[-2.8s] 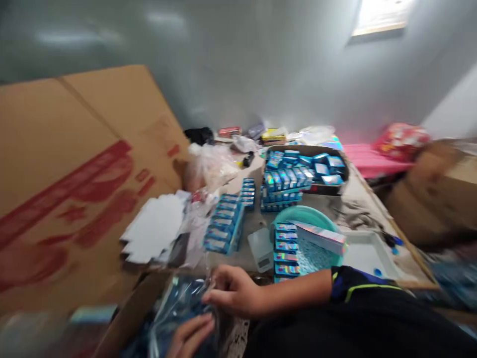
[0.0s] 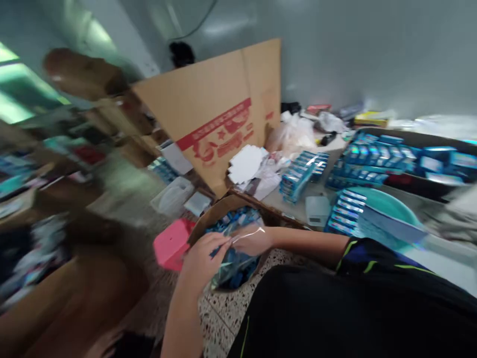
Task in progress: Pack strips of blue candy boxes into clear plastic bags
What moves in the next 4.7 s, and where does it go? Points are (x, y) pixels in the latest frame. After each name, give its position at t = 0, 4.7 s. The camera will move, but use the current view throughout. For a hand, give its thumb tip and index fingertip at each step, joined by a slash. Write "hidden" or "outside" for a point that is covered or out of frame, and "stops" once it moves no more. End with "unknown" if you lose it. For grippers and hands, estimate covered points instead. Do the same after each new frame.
clear plastic bag: (237, 253) (260, 150)
strip of blue candy boxes: (346, 215) (294, 231)
left hand: (228, 243)/(231, 240) (286, 180)/(288, 172)
right hand: (231, 251)/(231, 254) (332, 232)/(310, 226)

